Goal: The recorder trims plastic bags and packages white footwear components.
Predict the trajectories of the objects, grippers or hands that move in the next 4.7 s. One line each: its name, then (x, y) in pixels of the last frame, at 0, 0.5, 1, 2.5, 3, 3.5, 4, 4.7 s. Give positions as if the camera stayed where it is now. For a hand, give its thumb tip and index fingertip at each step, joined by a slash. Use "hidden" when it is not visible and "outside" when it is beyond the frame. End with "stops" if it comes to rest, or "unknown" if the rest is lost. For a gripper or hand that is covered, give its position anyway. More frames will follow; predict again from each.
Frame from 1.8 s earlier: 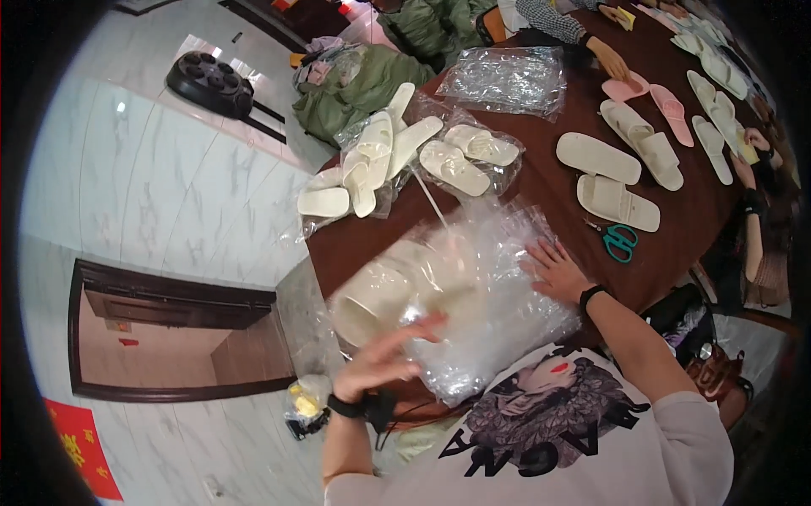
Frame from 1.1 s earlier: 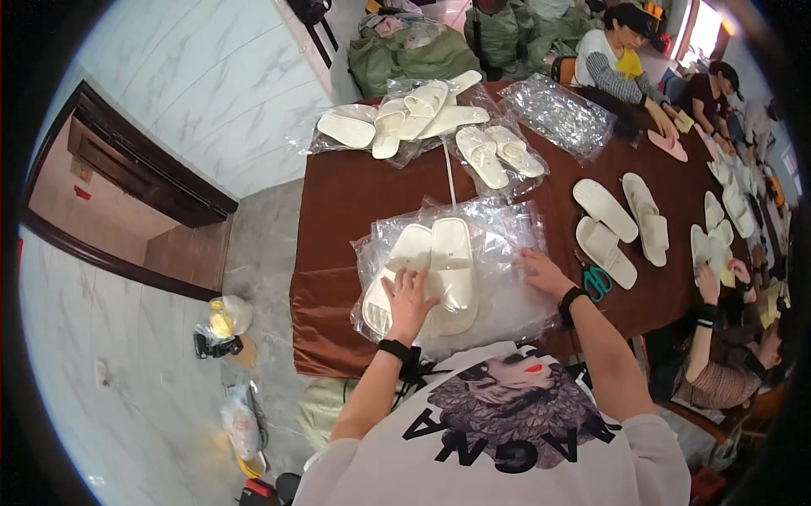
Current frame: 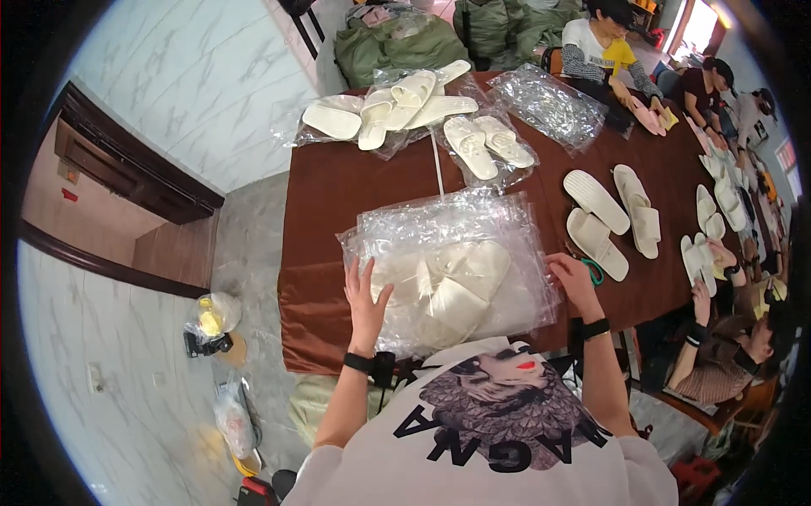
pair of white slippers: (450, 288) (447, 293) (448, 293) (464, 290) (514, 288) (499, 290) (567, 275) (482, 294)
left hand: (398, 292)/(380, 260) (406, 330)/(377, 296) (411, 328)/(380, 297) unknown
right hand: (552, 265)/(547, 261) (518, 278)/(514, 271) (489, 264)/(489, 250) (509, 274)/(505, 262) (562, 274)/(556, 257) (539, 256)/(549, 254) (611, 232)/(621, 231) (527, 249)/(538, 249)

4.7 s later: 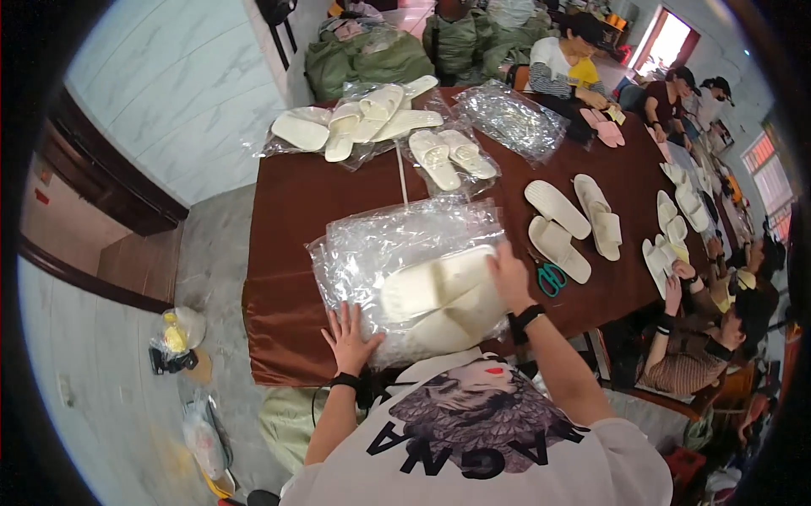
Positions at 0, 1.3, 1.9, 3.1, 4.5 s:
pair of white slippers: (446, 300) (624, 223) stops
pair of white slippers: (451, 157) (451, 157) (458, 150) (409, 299) (382, 303)
right hand: (488, 255)/(498, 254) (502, 187)/(497, 190) (488, 134)/(486, 133) (486, 261)/(472, 265) (498, 278)/(499, 273)

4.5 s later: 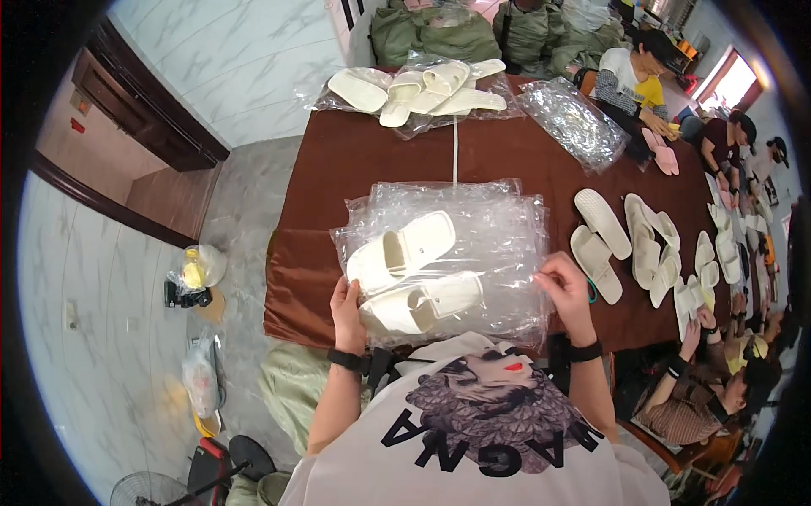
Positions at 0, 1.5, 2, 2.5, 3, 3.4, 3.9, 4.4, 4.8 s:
pair of white slippers: (413, 278) (453, 293) (450, 289) (450, 294) (440, 286) (456, 283) (443, 276) (444, 271) (438, 274)
left hand: (357, 281)/(359, 272) (401, 279)/(405, 268) (397, 275)/(396, 266) (395, 278)/(398, 269) (378, 276)/(382, 267) (382, 272)/(387, 262) (444, 276)/(438, 254) (477, 279)/(475, 277) (485, 289)/(484, 283)
right hand: (536, 280)/(539, 275) (503, 311)/(498, 285) (501, 300)/(498, 294) (503, 315)/(502, 306) (540, 290)/(528, 293) (555, 266)/(555, 278) (542, 280)/(539, 289) (545, 278)/(547, 275) (498, 283)/(492, 282)

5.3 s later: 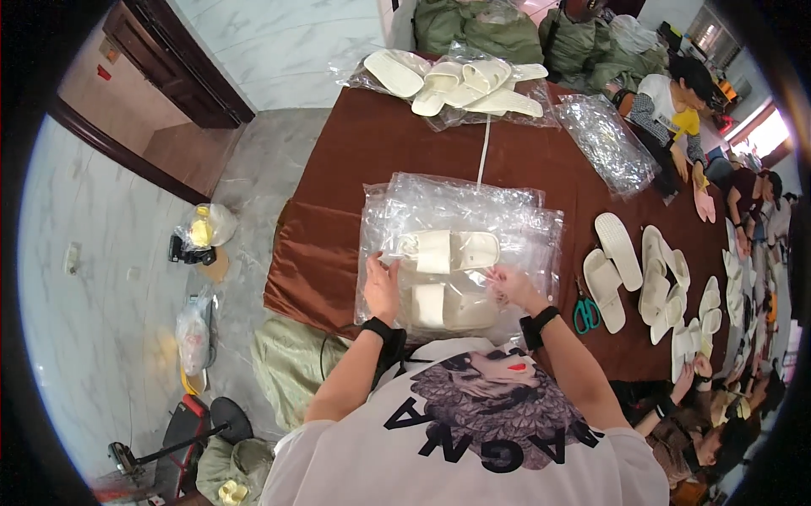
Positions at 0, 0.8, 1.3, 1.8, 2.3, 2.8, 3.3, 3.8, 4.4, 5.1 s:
pair of white slippers: (449, 277) (450, 285) (449, 287) (451, 289) (449, 290) (446, 287) (465, 291) (610, 297) (469, 284) (465, 283)
left hand: (397, 264)/(383, 256) (399, 270)/(392, 260) (398, 269)/(392, 260) (400, 267)/(394, 258) (398, 268)/(393, 259) (398, 267)/(392, 260) (387, 268)/(388, 263) (384, 266)/(381, 261) (378, 269)/(376, 262) (465, 291)/(461, 288)
right hand: (489, 287)/(488, 282) (489, 281)/(492, 290) (493, 313)/(494, 305) (493, 309)/(487, 298) (487, 309)/(490, 302) (479, 295)/(479, 282) (502, 291)/(509, 285) (638, 309)/(638, 310) (570, 292)/(571, 285) (587, 320)/(596, 306)

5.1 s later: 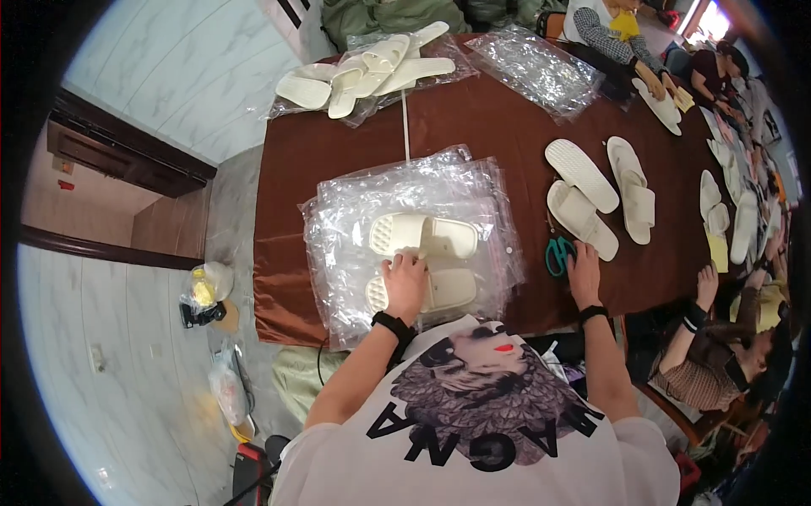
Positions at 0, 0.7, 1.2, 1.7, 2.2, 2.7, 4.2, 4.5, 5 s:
pair of white slippers: (423, 262) (425, 264) (423, 263) (395, 269) (400, 265) (408, 272) (630, 184) stops
teal-handled scissors: (558, 253) (528, 272) (451, 284) (508, 256) (533, 267) stops
left hand: (427, 270)/(422, 268) (424, 268)/(422, 266) (416, 271)/(415, 271) (345, 246)/(350, 247) (203, 241)/(200, 237) (393, 240)/(388, 229) (344, 125)/(352, 127) (348, 121)/(350, 128) (364, 103)/(367, 105)
right hand: (572, 258)/(577, 240) (523, 265)/(522, 246) (447, 280)/(442, 287) (508, 262)/(507, 237) (479, 262)/(487, 259) (422, 295)/(430, 295) (617, 196)/(623, 184) (528, 232)/(527, 222) (508, 192)/(502, 192)

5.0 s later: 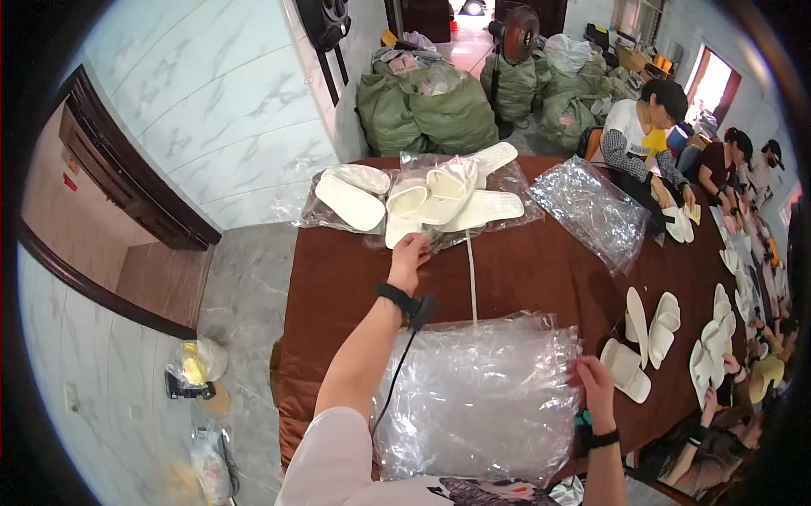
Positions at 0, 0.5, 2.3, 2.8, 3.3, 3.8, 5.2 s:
bagged pair of white slippers: (428, 200) (444, 281) (478, 423) (488, 425) (490, 428) (491, 428) (460, 436)
left hand: (421, 238)/(423, 240) (469, 386)/(473, 372) (410, 399)/(419, 394) (410, 396)/(420, 392) (416, 396)/(426, 395) (415, 395)/(425, 394) (390, 427)/(390, 424)
right hand: (578, 366)/(571, 364) (481, 281)/(475, 277) (528, 432)/(526, 406) (542, 430)/(533, 422) (546, 407)/(547, 395) (552, 392)/(560, 387) (587, 400)/(593, 394)

